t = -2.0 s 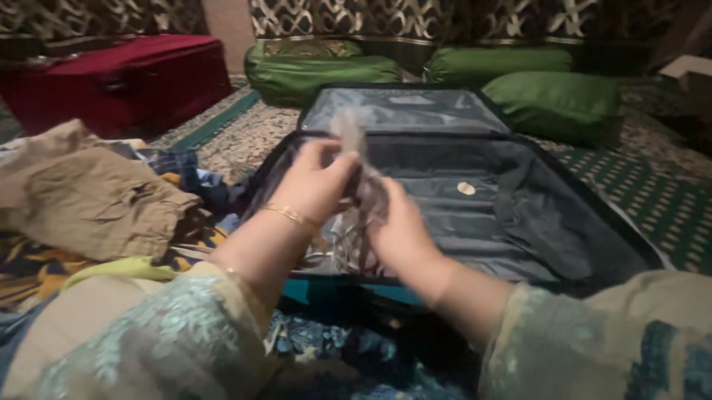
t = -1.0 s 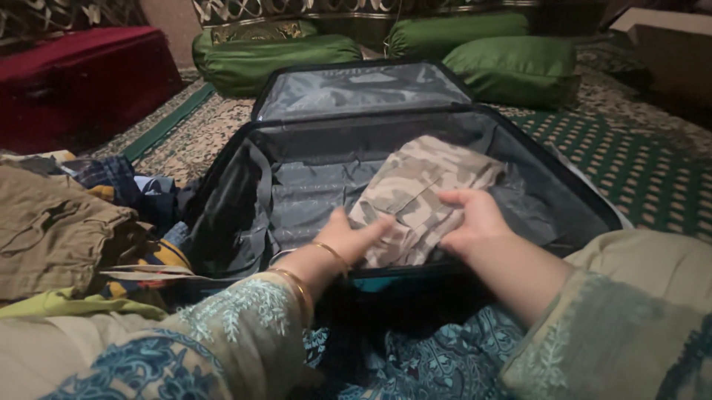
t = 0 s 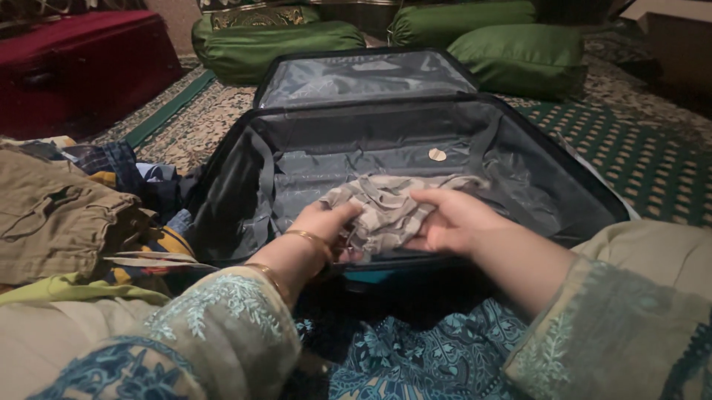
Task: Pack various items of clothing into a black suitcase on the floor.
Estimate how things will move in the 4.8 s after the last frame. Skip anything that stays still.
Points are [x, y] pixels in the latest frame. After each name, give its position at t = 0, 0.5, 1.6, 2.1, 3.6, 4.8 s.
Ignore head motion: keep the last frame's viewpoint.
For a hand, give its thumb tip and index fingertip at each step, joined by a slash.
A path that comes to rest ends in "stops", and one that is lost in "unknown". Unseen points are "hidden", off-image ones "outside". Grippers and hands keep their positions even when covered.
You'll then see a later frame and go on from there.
camouflage shorts: [395, 208] [426, 202] [436, 192] [465, 208] [442, 182] [442, 143]
left hand: [360, 202]/[357, 205] [379, 244]/[351, 232] [375, 244]/[361, 245] [374, 244]/[362, 244] [386, 250]/[365, 228] [391, 236]/[363, 209]
right hand: [412, 193]/[394, 196] [442, 193]/[436, 187] [451, 182]/[445, 173] [469, 178]/[457, 166] [465, 169]/[449, 165] [453, 144]/[444, 158]

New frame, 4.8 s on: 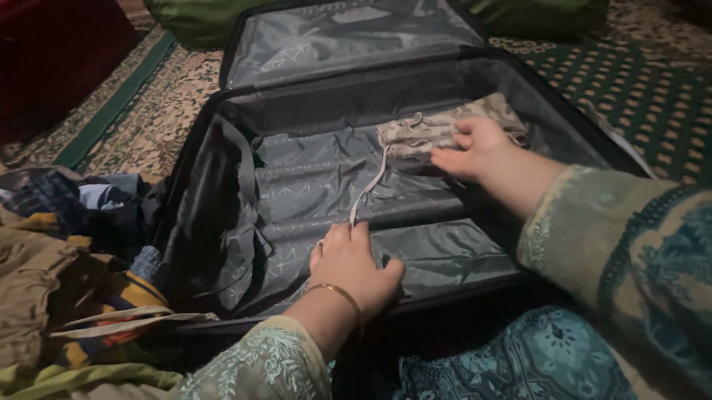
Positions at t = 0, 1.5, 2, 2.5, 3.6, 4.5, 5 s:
camouflage shorts: [447, 129] [469, 145] stops
khaki cargo shorts: [33, 283] [33, 283] [33, 283] [33, 283] [42, 275] [400, 228] [380, 219]
left hand: [394, 261]/[358, 225] [379, 262]/[353, 240] [288, 254]/[248, 219] [183, 291]/[117, 289] [301, 239]/[236, 209] [316, 181]/[337, 209] [297, 165]/[305, 168]
right hand: [459, 125]/[448, 139] [397, 246]/[394, 238] [400, 268]/[398, 258] [403, 268]/[397, 265] [399, 230]/[397, 254] [447, 211]/[398, 213] [433, 199]/[396, 207]

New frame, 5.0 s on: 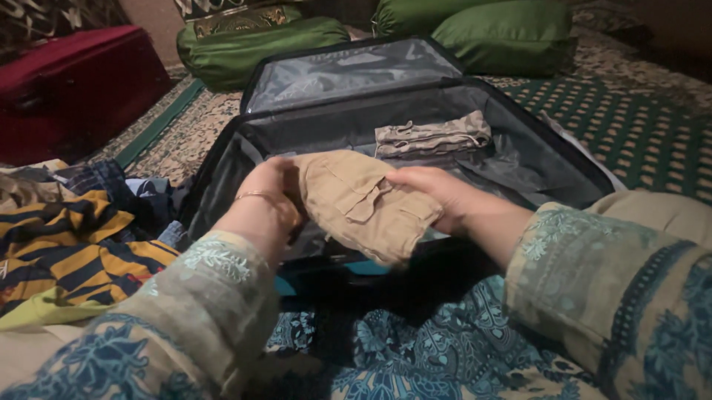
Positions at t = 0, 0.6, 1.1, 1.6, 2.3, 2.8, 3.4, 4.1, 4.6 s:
khaki cargo shorts: [358, 200] [355, 167] [361, 173] [357, 184] [359, 175] [384, 165] [365, 164] [370, 168] [400, 161]
left hand: [292, 159]/[299, 161] [303, 97]/[305, 90] [337, 120]/[346, 95] [338, 108]/[353, 104] [325, 110]/[323, 93] [377, 194]/[380, 178] [350, 173]/[351, 177] [357, 190]/[338, 183] [371, 231]/[348, 214]
right hand: [392, 174]/[368, 185] [399, 159]/[388, 165] [399, 151]/[395, 140] [409, 128]/[409, 110] [379, 162]/[376, 136] [420, 120]/[405, 110] [382, 172]/[366, 165] [383, 178]/[371, 175] [401, 164]/[392, 163]

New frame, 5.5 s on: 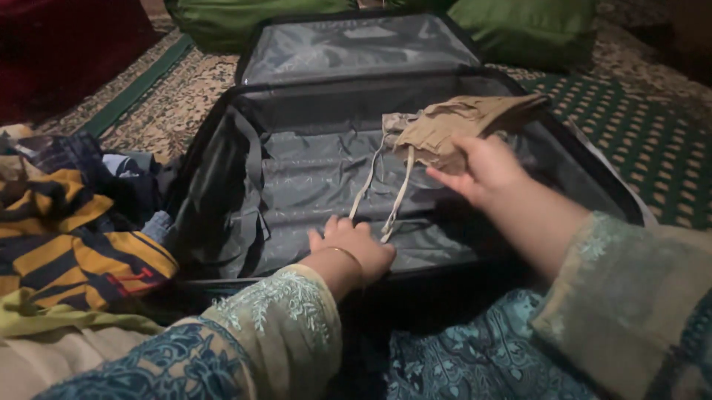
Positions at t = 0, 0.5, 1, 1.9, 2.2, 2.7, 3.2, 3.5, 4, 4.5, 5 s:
khaki cargo shorts: [462, 124] [456, 124] [474, 123] [448, 98] [453, 104] [457, 116] stops
yellow and navy striped shirt: [69, 244] [69, 244] [69, 244] [69, 244] [69, 244] [69, 244] [69, 244] [69, 244] [69, 244] outside [87, 213]
left hand: [391, 247]/[363, 231] [387, 241]/[358, 208] [385, 238]/[359, 210] [384, 238]/[361, 218] [387, 237]/[364, 219] [387, 238]/[359, 221] [374, 225]/[368, 220] [282, 190]/[248, 172] [164, 158]/[114, 177] [198, 159]/[141, 167] [284, 140]/[226, 124]
right hand: [455, 137]/[450, 125] [443, 132]/[439, 123] [443, 113]/[428, 120] [456, 114]/[449, 112] [448, 104]/[443, 116] [408, 160]/[406, 155] [386, 225]/[380, 227] [389, 222]/[386, 227] [388, 224]/[384, 227] [388, 217]/[384, 219] [394, 197]/[387, 222]

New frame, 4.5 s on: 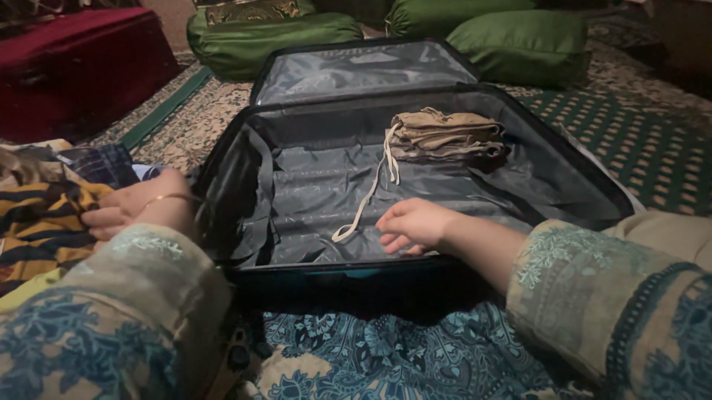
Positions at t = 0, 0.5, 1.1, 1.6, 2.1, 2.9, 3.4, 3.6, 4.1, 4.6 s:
yellow and navy striped shirt: [50, 231] [124, 222] [299, 236] [373, 229] [363, 229] [278, 221] [229, 255] [280, 328] [318, 379] [292, 359]
left hand: [213, 177]/[164, 184] [288, 159]/[238, 146] [439, 214]/[440, 210] [358, 198]/[356, 208] [332, 197]/[335, 186] [284, 173]/[272, 177] [225, 220]/[244, 208] [279, 230]/[279, 240] [355, 323]/[317, 316] [241, 193]/[234, 188]
right hand: [383, 227]/[380, 229] [387, 208]/[383, 232] [406, 192]/[389, 189] [411, 206]/[392, 197] [396, 203]/[379, 211] [290, 223]/[279, 202] [273, 182]/[244, 207] [282, 191]/[267, 213] [286, 201]/[277, 236] [274, 230]/[269, 244]

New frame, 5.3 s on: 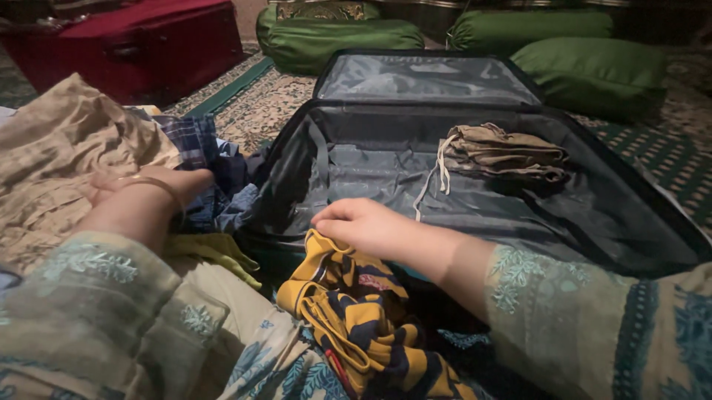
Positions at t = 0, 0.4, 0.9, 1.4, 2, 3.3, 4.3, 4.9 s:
light beige patterned shorts: [69, 161] [80, 155] [441, 172] [477, 196] [476, 187] [461, 184] [481, 185] [492, 186]
left hand: [217, 172]/[169, 171] [220, 150]/[165, 157] [409, 163]/[392, 135] [450, 220]/[426, 183] [404, 164]/[390, 150] [416, 134]/[414, 147] [408, 134]/[400, 123] [409, 127]/[409, 164]
right hand: [320, 227]/[315, 225] [329, 224]/[322, 224] [410, 205]/[401, 175] [470, 184]/[459, 179] [516, 175]/[511, 162] [442, 180]/[434, 151] [493, 168]/[462, 165] [533, 135]/[489, 139]

